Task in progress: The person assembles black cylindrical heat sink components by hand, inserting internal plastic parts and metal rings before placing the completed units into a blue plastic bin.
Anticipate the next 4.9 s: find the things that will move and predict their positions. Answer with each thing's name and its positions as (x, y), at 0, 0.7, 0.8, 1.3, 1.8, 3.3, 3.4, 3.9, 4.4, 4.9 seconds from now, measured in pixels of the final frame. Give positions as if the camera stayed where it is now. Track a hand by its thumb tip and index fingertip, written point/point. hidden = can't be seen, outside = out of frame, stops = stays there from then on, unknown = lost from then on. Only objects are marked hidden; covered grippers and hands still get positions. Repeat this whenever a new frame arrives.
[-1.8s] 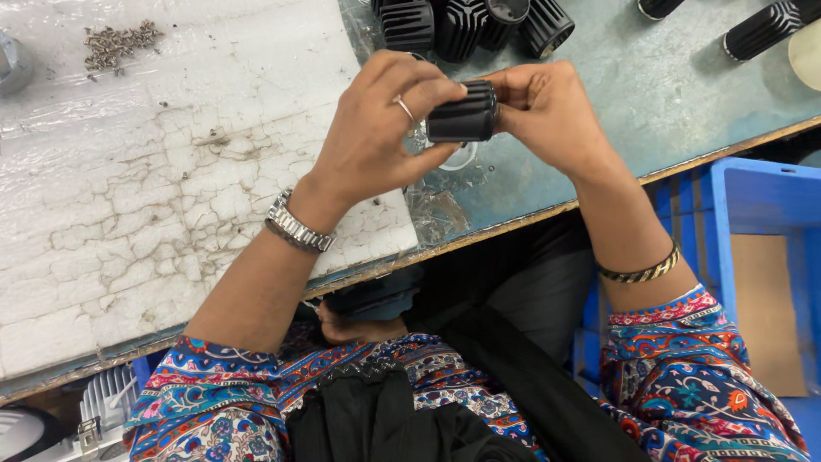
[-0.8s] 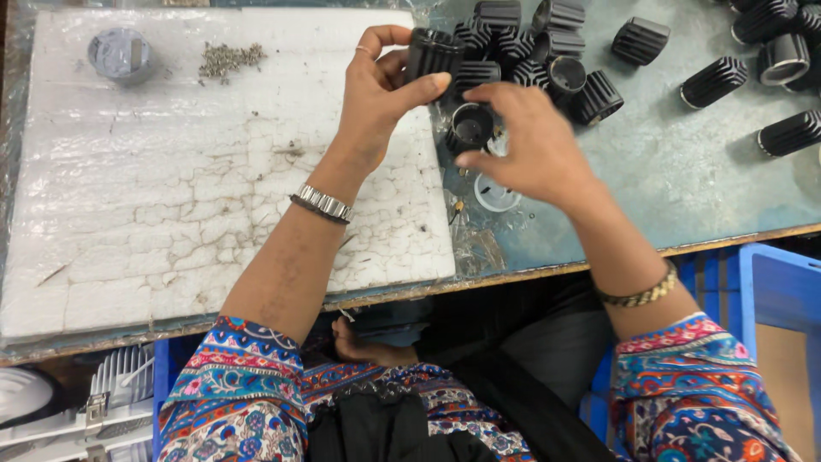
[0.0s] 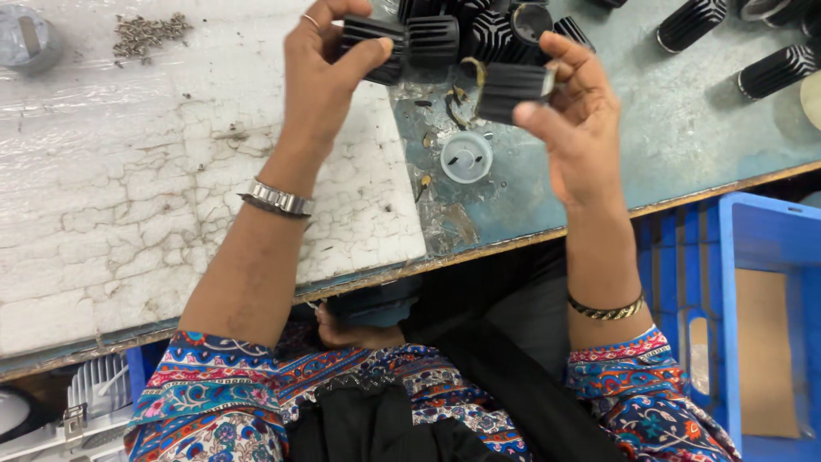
black finned cylindrical heat sink: (375, 50) (400, 101) (390, 93) (395, 106) (397, 99) (386, 77) (385, 78) (373, 76) (322, 86) (312, 84)
black finned cylindrical heat sink: (513, 94) (479, 39) (484, 36) (514, 147) (482, 155) (490, 141) (494, 140) (503, 143) stops
roll of clear tape: (812, 100) (812, 100) (812, 100) (812, 100) (812, 100) (812, 100) (812, 100) outside outside outside
left hand: (384, 43)/(371, 11) (412, 56)/(411, 51) (401, 51)/(395, 54) (398, 55)/(395, 61) (404, 46)/(404, 64) (365, 49)/(391, 62) (366, 48)/(391, 61) (352, 48)/(378, 61) (314, 49)/(333, 67) (294, 50)/(324, 67)
right hand: (529, 106)/(549, 47) (491, 42)/(496, 8) (489, 49)/(503, 4) (505, 178)/(518, 105) (481, 185)/(483, 121) (481, 164)/(482, 123) (489, 158)/(488, 121) (766, 111)/(775, 112) (817, 117)/outside outside

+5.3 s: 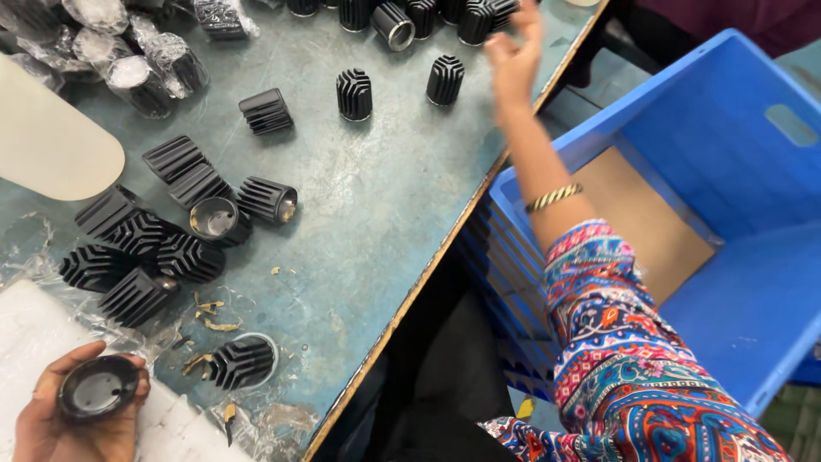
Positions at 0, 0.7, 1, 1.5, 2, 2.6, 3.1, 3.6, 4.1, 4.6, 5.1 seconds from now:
black finned cylindrical heat sink: (97, 389) (141, 383) (144, 384) (150, 375) (190, 369) (204, 367) (208, 390) (208, 397) (205, 381) (155, 365) (153, 360)
left hand: (42, 392)/(95, 365) (104, 385)/(135, 352) (102, 394)/(150, 352) (141, 400)/(154, 343) (239, 388)/(183, 337) (226, 398)/(197, 338) (208, 412)/(193, 367) (212, 410)/(193, 376) (219, 405)/(173, 371) (200, 373)/(133, 341) (195, 370)/(127, 339)
right hand: (489, 45)/(519, 5) (188, 421)/(165, 401) (184, 424)/(170, 408) (211, 394)/(201, 386) (272, 309)/(240, 307) (251, 333)/(228, 324) (208, 375)/(174, 355) (198, 376)/(168, 374) (209, 318)/(201, 306) (222, 290)/(217, 281) (163, 329)/(134, 321)

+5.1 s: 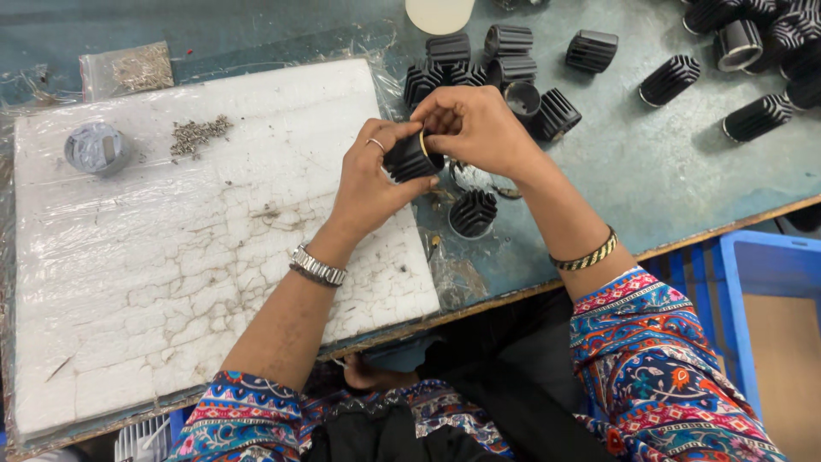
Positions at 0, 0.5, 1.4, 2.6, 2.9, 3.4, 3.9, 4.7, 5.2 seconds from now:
black finned cylindrical heat sink: (413, 157) (410, 166) (381, 174) (375, 174) (363, 174) (383, 187) (379, 184) (382, 189) (371, 182)
left hand: (434, 183)/(420, 128) (433, 183)/(402, 141) (401, 193)/(372, 157) (396, 189)/(371, 157) (383, 194)/(354, 166) (397, 197)/(379, 170) (398, 195)/(373, 175) (401, 205)/(363, 177) (390, 202)/(358, 165)
right hand: (430, 142)/(420, 122) (419, 149)/(410, 127) (403, 157)/(387, 134) (391, 157)/(382, 136) (383, 159)/(371, 132) (392, 164)/(383, 146) stops

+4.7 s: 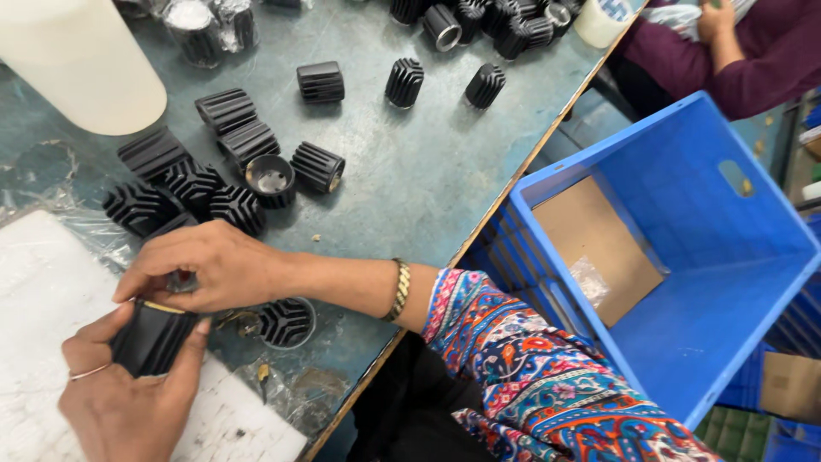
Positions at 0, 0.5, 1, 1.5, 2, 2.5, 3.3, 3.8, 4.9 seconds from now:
black finned cylindrical heat sink: (154, 336) (137, 331) (115, 345) (123, 330) (122, 319) (126, 323) (176, 306) (183, 306) (129, 312)
left hand: (199, 332)/(123, 331) (187, 331)/(112, 314) (170, 341)/(85, 329) (172, 333)/(93, 321) (175, 324)/(108, 308) (189, 333)/(102, 287) (228, 316)/(160, 276) (233, 311)/(166, 282) (58, 320)/(136, 287)
right hand: (151, 308)/(122, 293) (149, 298)/(122, 288) (132, 313)/(77, 296) (131, 298)/(91, 283) (140, 280)/(109, 268) (183, 216)/(165, 220) (190, 273)/(160, 255) (191, 270)/(163, 259) (196, 239)/(180, 244)

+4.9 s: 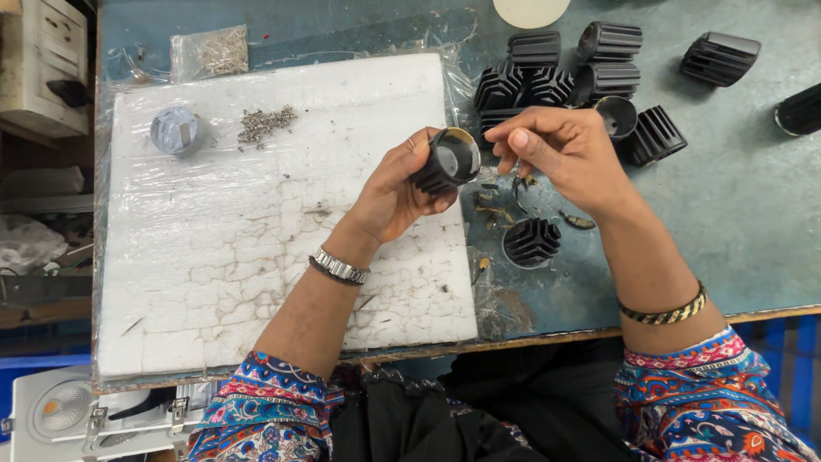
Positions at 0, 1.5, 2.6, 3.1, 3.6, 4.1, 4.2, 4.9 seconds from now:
black finned cylindrical heat sink: (445, 162) (369, 141) (376, 148) (395, 162) (441, 206) (443, 199) (445, 196) (445, 190)
black finned cylindrical heat sink: (531, 241) (531, 241) (526, 205) (533, 204) (532, 208) (540, 209) (552, 207) (543, 207)
left hand: (418, 141)/(453, 149) (391, 156)/(361, 116) (396, 167)/(371, 125) (419, 187)/(408, 135) (452, 241)/(453, 183) (452, 232)/(455, 175) (453, 232)/(456, 173) (458, 222)/(460, 158)
right hand: (510, 135)/(493, 134) (492, 271)/(517, 195) (538, 180)/(536, 154) (553, 178)/(540, 174) (556, 186)/(555, 183) (577, 175)/(536, 181) (582, 170)/(535, 184) (571, 183)/(557, 174)

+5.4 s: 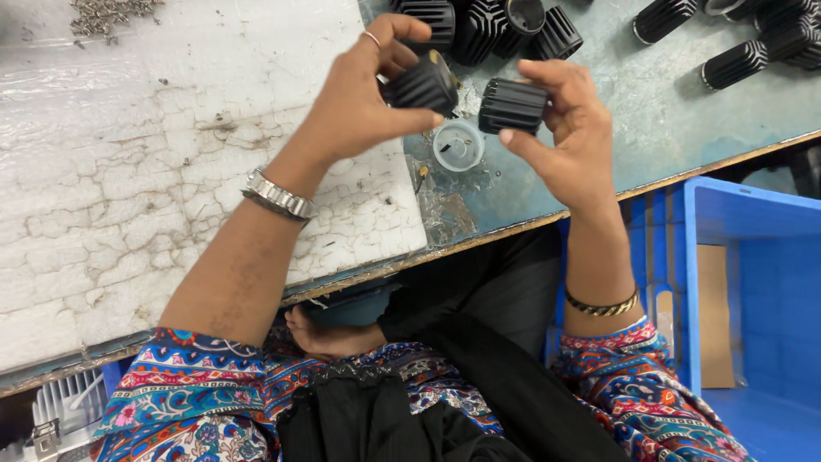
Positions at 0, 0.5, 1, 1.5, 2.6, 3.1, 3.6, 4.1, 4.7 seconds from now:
black finned cylindrical heat sink: (422, 86) (467, 128) (465, 136) stops
black finned cylindrical heat sink: (514, 108) (556, 91) (515, 66) outside (318, 47) (330, 59) (343, 53) (365, 39) (387, 49)
left hand: (436, 124)/(426, 51) (480, 158)/(479, 109) (475, 128)/(465, 29) (357, 22)/outside (308, 77)/(294, 33) (329, 84)/(313, 37) (364, 82)/(325, 19) (369, 72)/outside (390, 84)/outside
right hand: (506, 127)/(523, 74) (584, 97)/(575, 76) (497, 111)/(533, 16) (410, 7)/outside (343, 84)/(337, 71) (352, 57)/(342, 9) (358, 47)/outside outside/(420, 4) (413, 42)/(413, 24)

